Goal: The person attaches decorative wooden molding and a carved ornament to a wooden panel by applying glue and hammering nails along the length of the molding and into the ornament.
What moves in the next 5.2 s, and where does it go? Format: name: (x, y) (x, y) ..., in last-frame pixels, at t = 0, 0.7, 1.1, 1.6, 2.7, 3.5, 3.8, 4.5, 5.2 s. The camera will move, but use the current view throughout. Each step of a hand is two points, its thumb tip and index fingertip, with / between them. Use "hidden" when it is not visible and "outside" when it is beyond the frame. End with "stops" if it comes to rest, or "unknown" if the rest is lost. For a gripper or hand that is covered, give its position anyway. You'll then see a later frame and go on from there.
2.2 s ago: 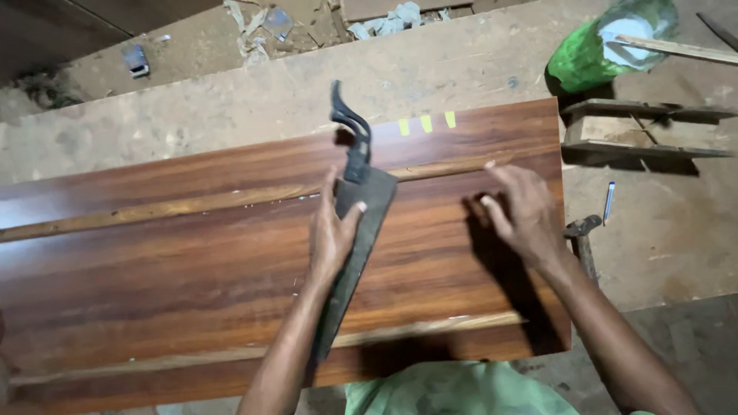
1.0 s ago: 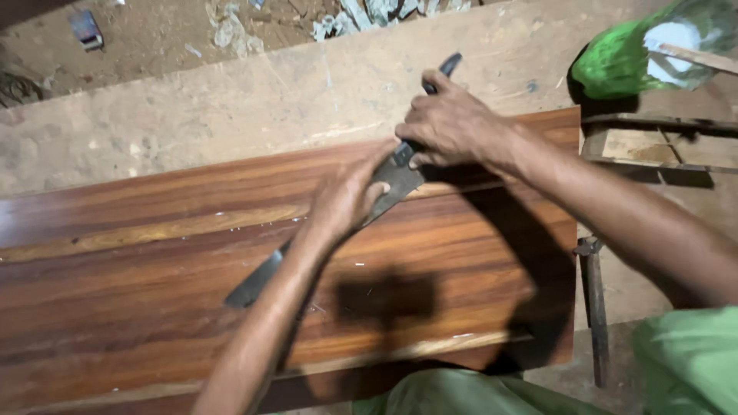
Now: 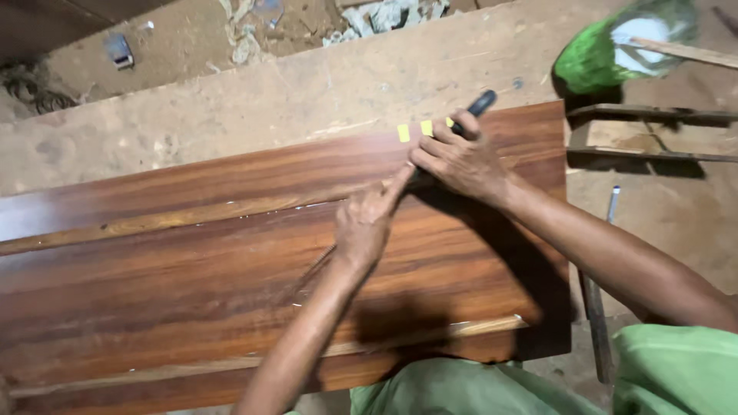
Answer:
hand saw with black handle: (406, 184) outside (710, 100) (699, 86) stops
hammer with wooden handle: (595, 311) (595, 311) (595, 311) (592, 286) (483, 161) (488, 197) (493, 194) (493, 238) (501, 252)
left hand: (382, 194)/(408, 160) (490, 253)/(524, 218) (357, 278)/(353, 250) (379, 171)/(373, 154) (374, 142)/(366, 122) (374, 143)/(366, 120) (372, 143)/(367, 119) (371, 139)/(367, 121) (392, 138)/(373, 115)
right hand: (415, 157)/(412, 151) outside outside (566, 279)/(583, 258) (480, 162)/(437, 141) (487, 177)/(441, 154) (502, 180)/(478, 146) (491, 210)/(478, 172) (507, 276)/(524, 241)

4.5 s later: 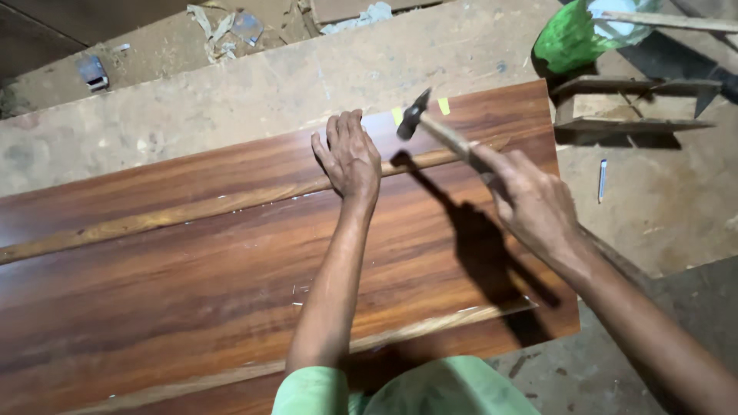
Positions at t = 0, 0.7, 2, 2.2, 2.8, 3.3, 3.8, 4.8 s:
hammer with wooden handle: (507, 190) (509, 219) (504, 223) (488, 225) (485, 228) (495, 224) (485, 226) (300, 299)
left hand: (361, 131)/(357, 112) (382, 129)/(362, 107) (368, 122)/(362, 107) (367, 127)/(364, 112) (367, 123)/(364, 108) (364, 128)/(363, 111) (362, 123)/(360, 103) (90, 201)/(76, 183)
right hand: (491, 185)/(475, 147) (511, 255)/(524, 219) (498, 243)/(500, 210) (488, 239)/(481, 207) (490, 240)/(484, 208) (497, 237)/(492, 207) (491, 233)/(495, 207) (355, 314)/(352, 285)

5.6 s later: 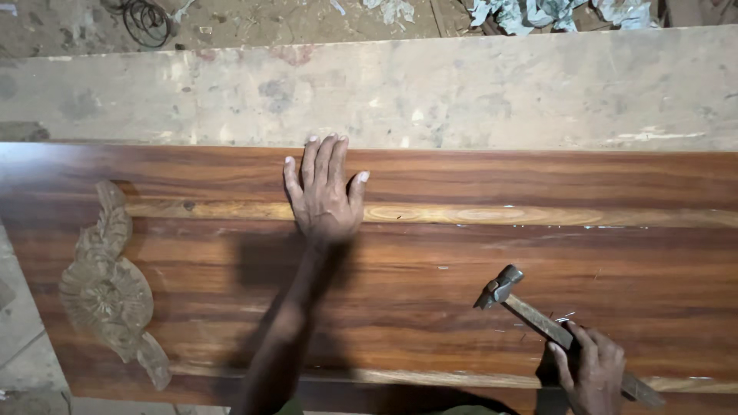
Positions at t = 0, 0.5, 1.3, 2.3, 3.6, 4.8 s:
hammer with wooden handle: (559, 334) (560, 333) (549, 323) (481, 296) (469, 252) (436, 312)
left hand: (362, 175)/(342, 139) (375, 228)/(358, 207) (372, 217)/(355, 197) (367, 205)/(350, 185) (367, 199)/(350, 181) (265, 218)/(246, 197)
right hand: (554, 347)/(573, 325) (554, 345)/(573, 326) (549, 343)/(560, 314) (486, 309)/(495, 294) (483, 279)/(479, 248) (434, 327)/(449, 306)

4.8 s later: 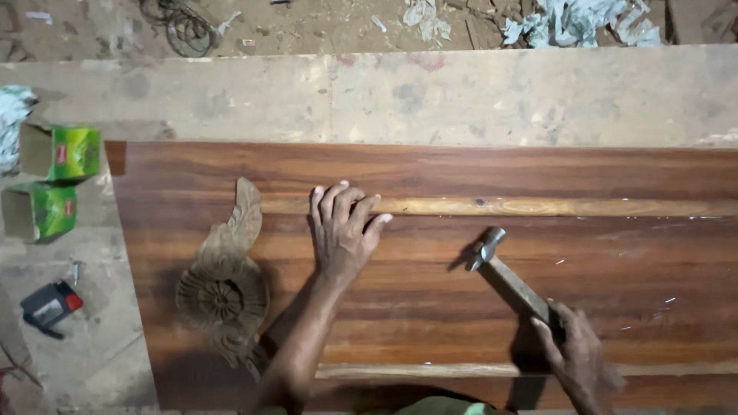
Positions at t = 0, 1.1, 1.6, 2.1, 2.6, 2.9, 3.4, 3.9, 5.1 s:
hammer with wooden handle: (537, 307) (496, 283) (476, 248) (478, 254) (422, 258) (401, 251) (445, 290) (472, 249) (461, 294)
small metal nail punch: (76, 274) (76, 274) (76, 274) (76, 274) (76, 274) (76, 274) (76, 274) (76, 274) (247, 197)
left hand: (388, 217)/(374, 198) (384, 203)/(373, 185) (383, 199)/(372, 180) (385, 195)/(374, 179) (313, 238)/(304, 233) (279, 214)/(253, 184) (276, 278)/(276, 273) (128, 300)/(118, 291) (258, 201)/(257, 188)
right hand: (537, 321)/(552, 300) (497, 295)/(497, 277) (492, 272)/(485, 245) (487, 272)/(486, 242) (433, 279)/(432, 250) (410, 270)/(406, 240) (444, 300)/(450, 274) (480, 264)/(489, 247) (458, 306)/(475, 287)

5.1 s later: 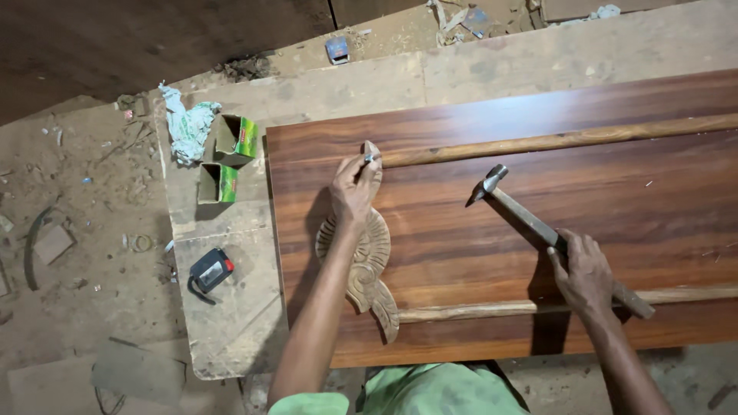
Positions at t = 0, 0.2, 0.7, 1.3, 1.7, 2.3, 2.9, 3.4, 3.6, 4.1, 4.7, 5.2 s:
hammer with wooden handle: (551, 239) (554, 240) (538, 249) (520, 249) (476, 213) (477, 211) (490, 214) (482, 207) (478, 212) (466, 202) (480, 200) (505, 219)
small metal nail punch: (368, 159) (382, 152) (391, 151) (391, 152) (391, 156) (391, 152) (394, 156) (390, 151) (391, 152) (390, 156) (395, 154) (389, 148)
left hand: (373, 166)/(372, 155) (386, 154)/(384, 144) (394, 155)/(389, 151) (392, 155)/(389, 150) (390, 158)/(391, 151) (389, 155)/(389, 154) (390, 159)/(391, 153) (387, 158)/(388, 152) (388, 156)/(390, 153) (387, 156)/(390, 156) (389, 163)/(390, 156) (391, 153)/(389, 146)
right hand: (550, 249)/(563, 231) (548, 250)/(561, 231) (533, 267)/(541, 252) (519, 267)/(518, 245) (485, 233)/(484, 202) (482, 230)/(482, 198) (484, 222)/(488, 200) (490, 230)/(492, 195) (484, 232)/(485, 198) (477, 218)/(470, 188) (490, 219)/(483, 183) (507, 241)/(516, 205)

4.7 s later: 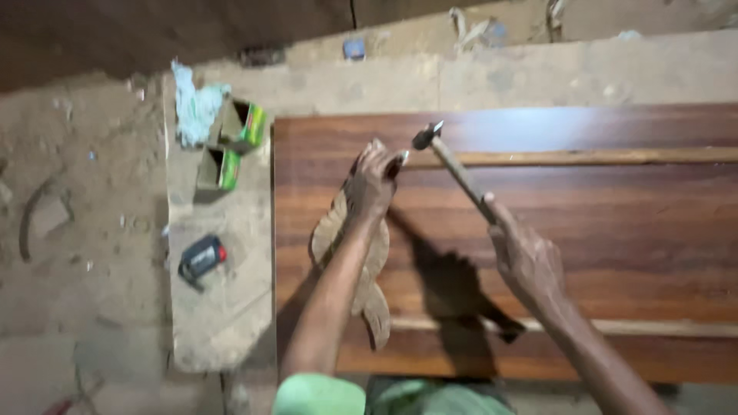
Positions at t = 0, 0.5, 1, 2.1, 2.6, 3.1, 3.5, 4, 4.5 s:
hammer with wooden handle: (487, 211) (511, 232) (489, 215) (495, 215) (496, 264) (505, 256) (509, 260) (508, 245) (510, 313)
small metal nail punch: (404, 156) (398, 148) (402, 155) (406, 156) (382, 143) (384, 153) (405, 202) (406, 204) (358, 312)
left hand: (396, 165)/(398, 158) (399, 155)/(398, 147) (400, 162)/(399, 154) (399, 167)/(406, 153) (386, 143)/(387, 140) (388, 153)/(388, 147) (402, 201)/(404, 196) (400, 203)/(404, 195) (363, 314)/(365, 302)
right hand: (494, 231)/(491, 193) (510, 256)/(523, 219) (493, 238)/(498, 204) (502, 240)/(507, 202) (497, 273)/(501, 246) (508, 273)/(516, 249) (511, 274)/(518, 252) (510, 256)/(518, 232) (509, 332)/(519, 301)

